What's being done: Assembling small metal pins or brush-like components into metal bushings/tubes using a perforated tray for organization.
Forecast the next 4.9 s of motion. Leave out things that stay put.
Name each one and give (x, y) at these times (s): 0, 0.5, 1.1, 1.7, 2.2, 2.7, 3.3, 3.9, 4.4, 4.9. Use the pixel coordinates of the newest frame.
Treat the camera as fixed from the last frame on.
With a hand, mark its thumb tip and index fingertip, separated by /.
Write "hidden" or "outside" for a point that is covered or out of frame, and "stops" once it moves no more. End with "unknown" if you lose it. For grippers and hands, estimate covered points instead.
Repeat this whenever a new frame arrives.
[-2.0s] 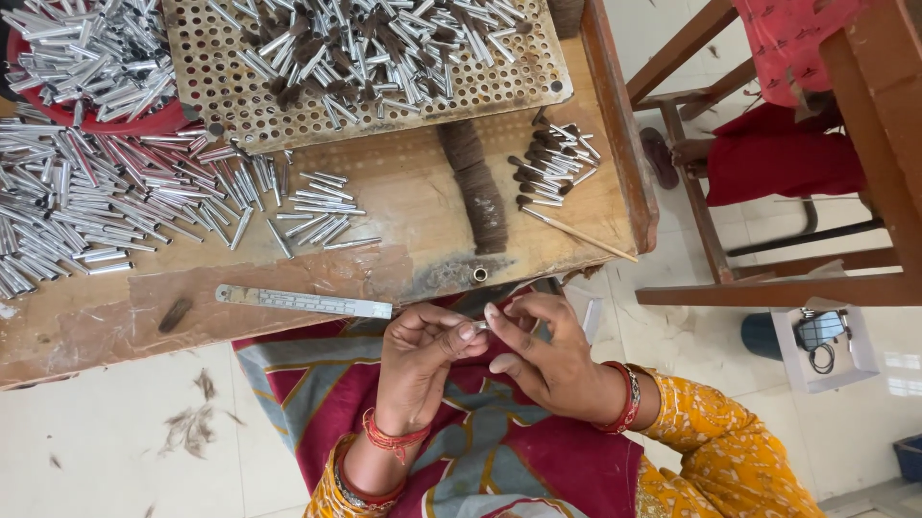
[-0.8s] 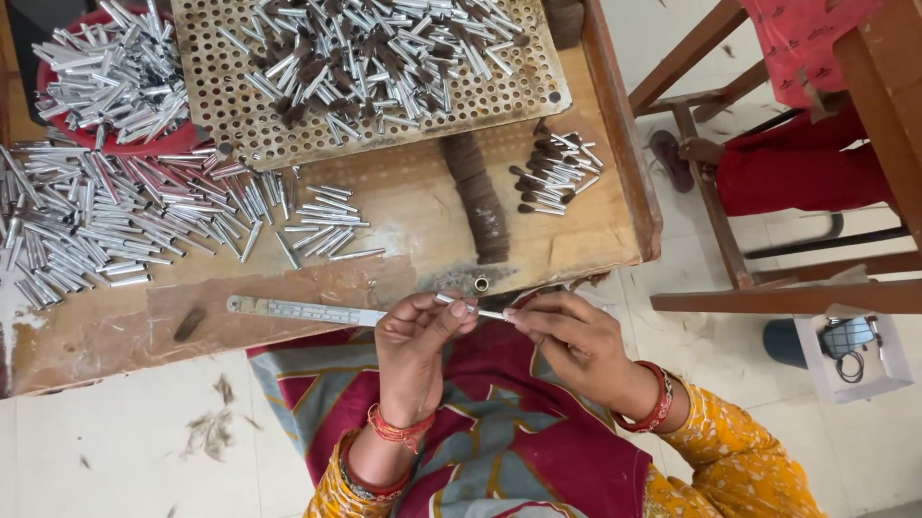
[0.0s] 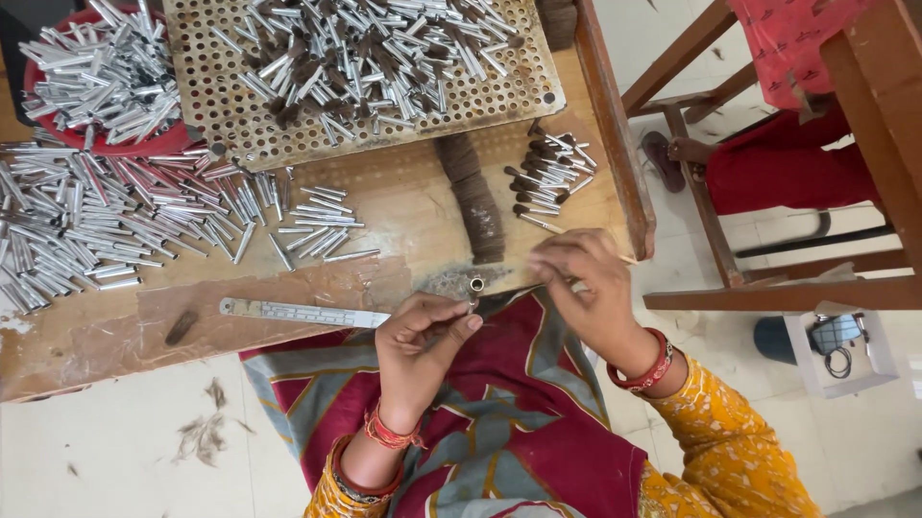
silver tube with brown bristles: (473, 307) (481, 312) (473, 318) (406, 324) (400, 316) (511, 220) hidden hidden hidden hidden
left hand: (471, 321)/(465, 308) (484, 332)/(476, 320) (474, 338)/(456, 323) (363, 341)/(350, 321) (360, 336)/(348, 312) (392, 306)/(378, 280) (488, 241)/(492, 230) (491, 243)/(491, 232) (491, 252)/(489, 230) (487, 258)/(486, 238)
right hand: (540, 267)/(536, 253) (489, 318)/(491, 308) (483, 332)/(484, 319) (431, 333)/(411, 321) (416, 330)/(399, 318) (518, 240)/(510, 222) (533, 280)/(509, 263) (536, 277)/(510, 258) (524, 284)/(511, 266) (516, 282)/(506, 267)

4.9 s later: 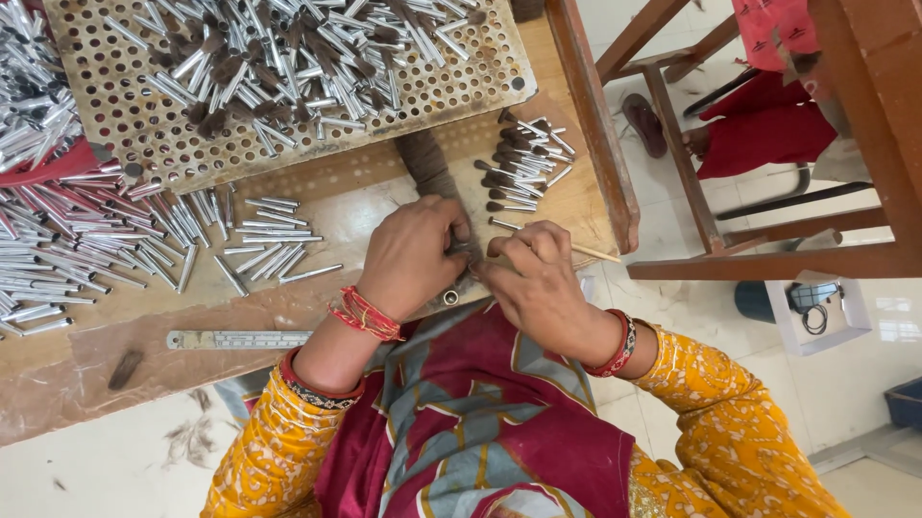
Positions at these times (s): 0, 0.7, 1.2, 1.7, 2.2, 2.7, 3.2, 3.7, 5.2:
small brass bushing cup: (449, 296) (449, 296) (449, 296) (449, 296) (449, 296) (461, 295) (461, 298) (456, 309) (467, 286)
small tuft of brown bristles: (461, 252) (432, 257) (454, 324) (472, 341) (483, 328) (466, 287) (460, 294) (455, 306) hidden
left hand: (458, 258)/(455, 238) (433, 262)/(413, 249) (452, 335)/(443, 313) (465, 343)/(466, 342) (441, 336)/(443, 333) (449, 304)/(449, 284) (448, 309)/(448, 288) (452, 320)/(425, 274) (281, 304)/(283, 264)
right hand: (491, 283)/(478, 269) (493, 296)/(478, 277) (494, 326)/(481, 310) (486, 360)/(476, 327) (499, 330)/(493, 325) (482, 293)/(476, 286) (471, 319)/(460, 281) (471, 340)/(454, 291) (473, 298)/(469, 279)

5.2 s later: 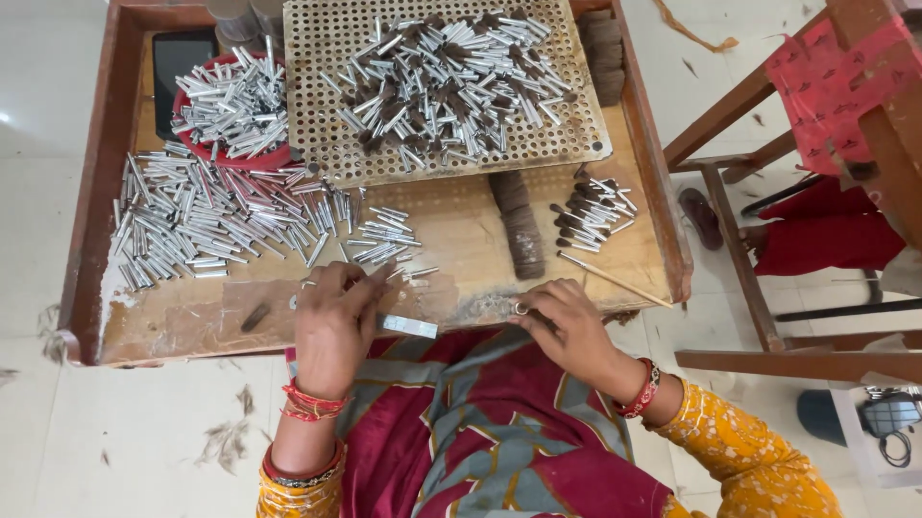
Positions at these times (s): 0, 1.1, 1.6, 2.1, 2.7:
left hand: (375, 296)/(386, 263) (515, 324)/(500, 301) (512, 314)/(502, 300) (498, 317)/(496, 299) (510, 334)/(496, 312)
right hand: (523, 320)/(523, 302) (524, 322)/(515, 299) (523, 323)/(511, 298) (509, 316)/(503, 295) (531, 305)/(524, 299)

